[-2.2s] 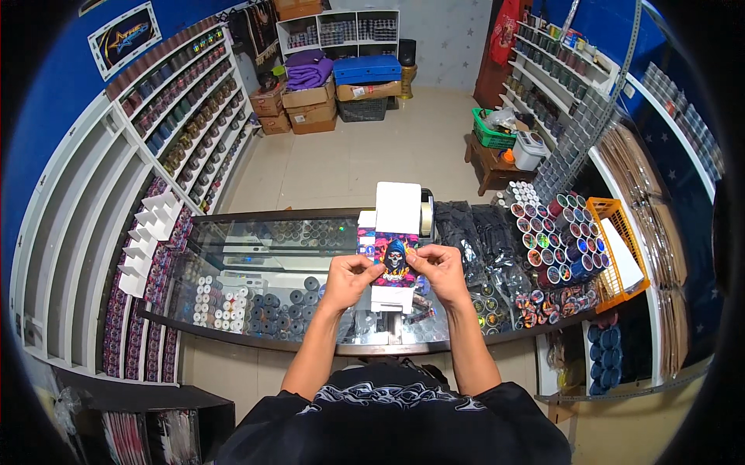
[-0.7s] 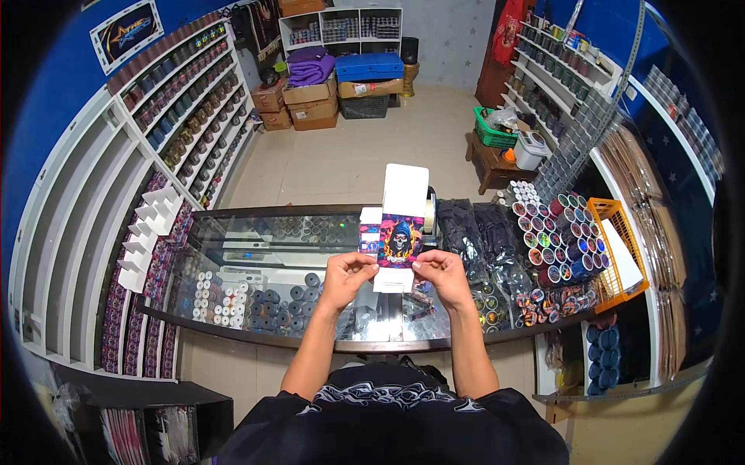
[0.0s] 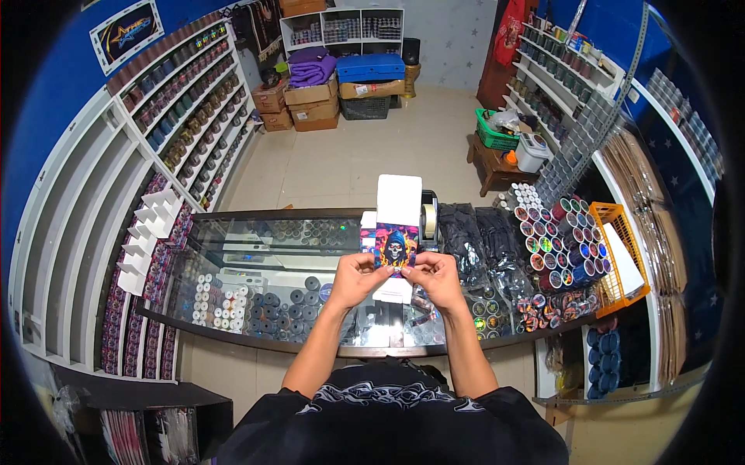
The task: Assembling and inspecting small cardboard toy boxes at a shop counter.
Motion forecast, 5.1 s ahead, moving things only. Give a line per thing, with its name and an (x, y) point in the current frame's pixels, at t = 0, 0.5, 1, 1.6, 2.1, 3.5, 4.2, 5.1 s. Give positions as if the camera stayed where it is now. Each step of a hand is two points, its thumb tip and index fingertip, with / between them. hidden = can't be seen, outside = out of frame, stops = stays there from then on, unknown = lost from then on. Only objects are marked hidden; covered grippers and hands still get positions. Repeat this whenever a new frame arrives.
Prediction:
colorful skull-print cardboard box with white flaps: (396, 246) (396, 251) (400, 261) (399, 269) (396, 275) (399, 276) (401, 273) (400, 265)
left hand: (390, 268)/(384, 270) (389, 263)/(386, 271) (387, 260)/(386, 262) (379, 259)/(380, 259) (376, 260)/(376, 263) (380, 279)/(380, 274) (377, 298)/(386, 272) (359, 272)/(362, 267)
right hand: (404, 270)/(405, 263) (408, 262)/(409, 259) (412, 257)/(413, 260) (417, 259)/(417, 259) (417, 257)/(415, 260) (420, 277)/(416, 270) (422, 276)/(420, 270) (435, 258)/(444, 227)

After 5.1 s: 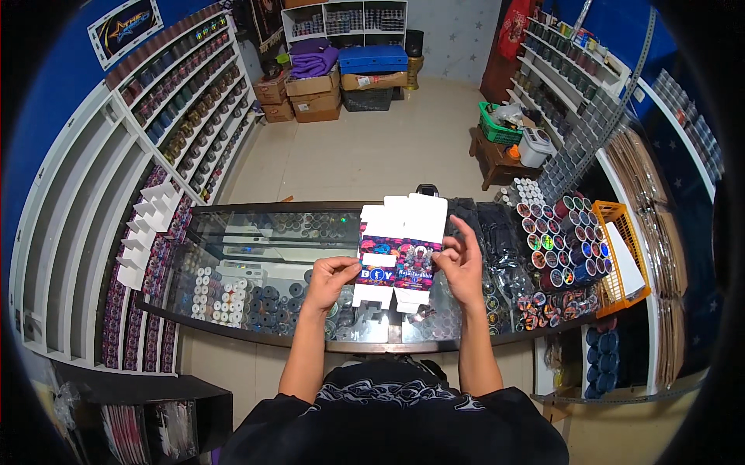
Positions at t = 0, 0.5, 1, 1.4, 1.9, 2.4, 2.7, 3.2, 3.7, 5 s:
colorful skull-print cardboard box with white flaps: (400, 260) (402, 260) (403, 267) (396, 266) (394, 264) (395, 264) (399, 264) (401, 266) (400, 265) (411, 290)
left hand: (359, 267)/(362, 262) (365, 269)/(367, 264) (368, 277)/(374, 258) (370, 289)/(385, 267) (374, 281)/(386, 261) (384, 275)/(377, 252) (385, 276)/(376, 251) (380, 284)/(380, 259) (379, 282)/(377, 255) (382, 301)/(380, 260)
right hand: (437, 254)/(446, 223) (441, 252)/(438, 247) (446, 257)/(439, 257) (440, 244)/(439, 212) (410, 275)/(425, 235) (408, 285)/(413, 241) (412, 284)/(413, 244) (412, 278)/(418, 245) (415, 275)/(417, 246) (438, 272)/(431, 253)

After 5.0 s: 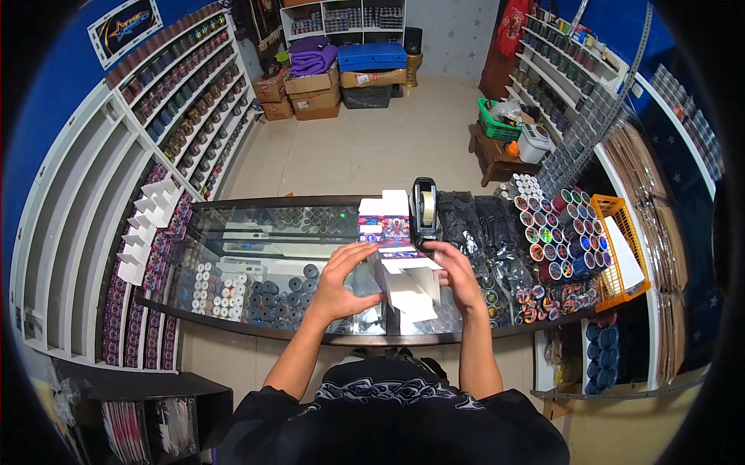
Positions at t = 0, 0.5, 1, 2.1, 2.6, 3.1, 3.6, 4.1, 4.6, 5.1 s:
colorful skull-print cardboard box with white flaps: (407, 280) (402, 280) (403, 275) (403, 282) (403, 286) (404, 286) (399, 266) stops
left hand: (379, 292)/(376, 251) (385, 293)/(377, 250) (383, 290)/(372, 234) (383, 295)/(383, 246) (387, 299)/(388, 257) (386, 299)/(384, 255) (398, 286)/(380, 237) (382, 290)/(376, 244) (388, 293)/(380, 248) (385, 293)/(378, 250)
right hand: (434, 263)/(427, 244) (419, 289)/(421, 243) (417, 287)/(425, 237) (414, 294)/(418, 251) (417, 291)/(414, 259) (418, 289)/(420, 254) (407, 279)/(426, 237) (422, 272)/(436, 227) (423, 268)/(422, 246) (429, 268)/(423, 251)

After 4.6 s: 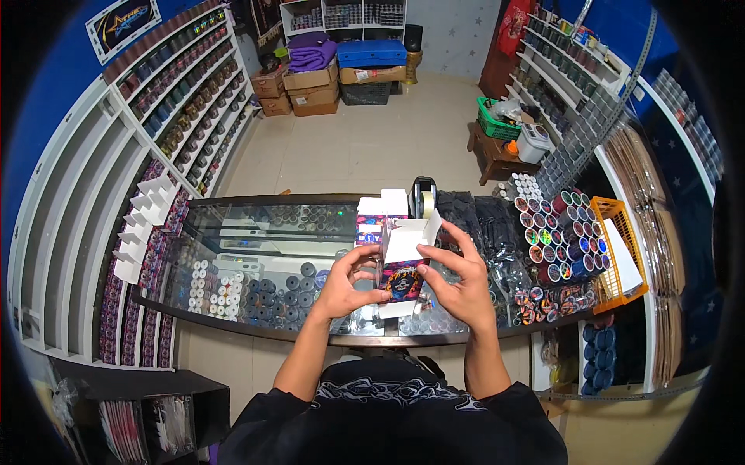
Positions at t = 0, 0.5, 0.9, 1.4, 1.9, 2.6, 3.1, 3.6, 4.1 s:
right hand: (423, 270)/(423, 248) (430, 271)/(424, 254) (431, 268)/(424, 257) (425, 267)/(423, 255) (425, 270)/(422, 258) (418, 274)/(415, 262) (416, 274)/(412, 264) (406, 271)/(404, 260) (420, 267)/(419, 259)

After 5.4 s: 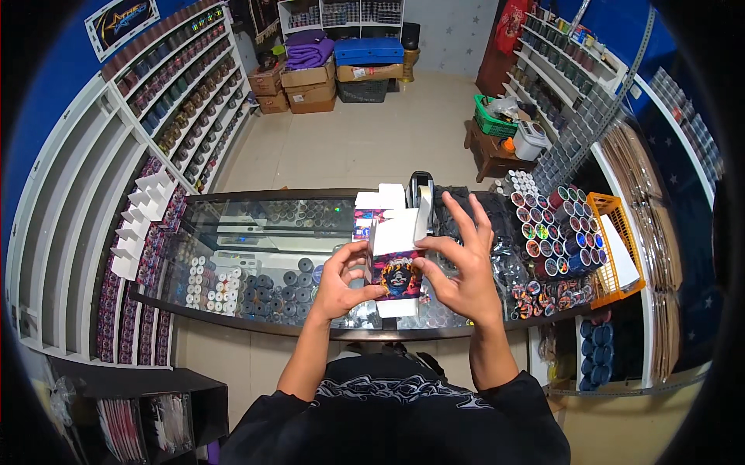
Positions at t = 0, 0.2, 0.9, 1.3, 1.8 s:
left hand: (384, 291)/(371, 245) (385, 294)/(373, 247) (386, 292)/(376, 239) (390, 283)/(376, 235) (368, 257)/(377, 244)
right hand: (426, 261)/(425, 252) (421, 262)/(420, 254) (419, 275)/(442, 211) (425, 273)/(431, 222) (431, 268)/(420, 230)

